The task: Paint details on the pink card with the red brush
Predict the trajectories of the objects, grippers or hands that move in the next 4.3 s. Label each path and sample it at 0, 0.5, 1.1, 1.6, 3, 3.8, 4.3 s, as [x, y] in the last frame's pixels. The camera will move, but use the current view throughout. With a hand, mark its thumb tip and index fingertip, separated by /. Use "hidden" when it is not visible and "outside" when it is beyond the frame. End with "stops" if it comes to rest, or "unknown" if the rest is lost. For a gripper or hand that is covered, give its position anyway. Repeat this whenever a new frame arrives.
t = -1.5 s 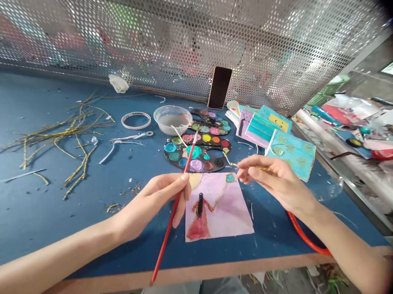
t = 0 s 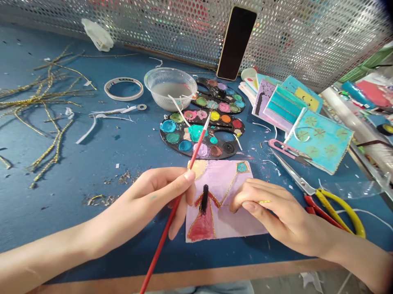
right hand: [245, 206]/[236, 214] [243, 207]/[234, 215] [244, 207]/[233, 213] [241, 205]/[232, 213] [247, 209]/[242, 221] stops

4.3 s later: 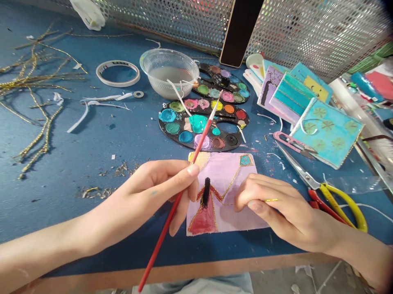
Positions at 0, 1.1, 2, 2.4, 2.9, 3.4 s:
right hand: [252, 205]/[243, 215] [251, 207]/[241, 214] [249, 201]/[235, 205] [247, 202]/[235, 207] stops

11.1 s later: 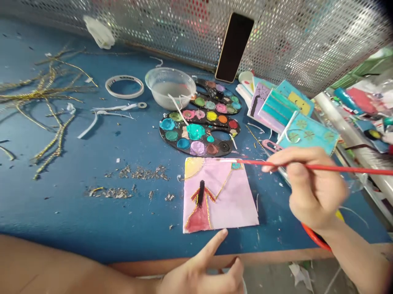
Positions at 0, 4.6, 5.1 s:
red paintbrush: [319, 167] [321, 213] hidden
left hand: [219, 276]/[243, 281] [203, 269]/[234, 268] [219, 290]/[246, 257]
right hand: [284, 158]/[269, 155] [318, 206]/[319, 224] unknown

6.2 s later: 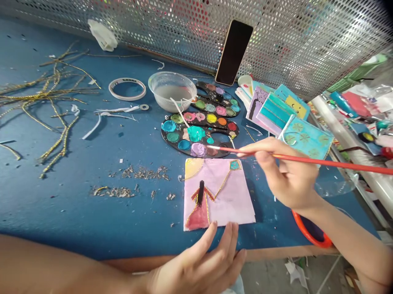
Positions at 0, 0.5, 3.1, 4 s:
red paintbrush: [304, 160] [314, 208] [303, 207] [297, 214]
left hand: [216, 280]/[246, 253] [218, 279]/[245, 250] [220, 286]/[244, 251] [222, 287]/[245, 253]
right hand: [256, 154]/[242, 152] [326, 213]/[293, 213] [311, 215]/[286, 217] [295, 221]/[281, 223]

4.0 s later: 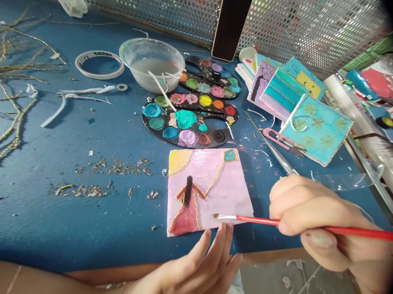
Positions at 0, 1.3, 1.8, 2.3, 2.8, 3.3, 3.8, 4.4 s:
red paintbrush: [310, 227] hidden [302, 235] [303, 234] [313, 228] [326, 224] [339, 221] [347, 226]
left hand: outside/[239, 257] outside/[240, 259] outside/[240, 256] outside/[239, 255] outside/[240, 257] [213, 288]/[240, 254] [212, 292]/[240, 254] outside/[240, 259]

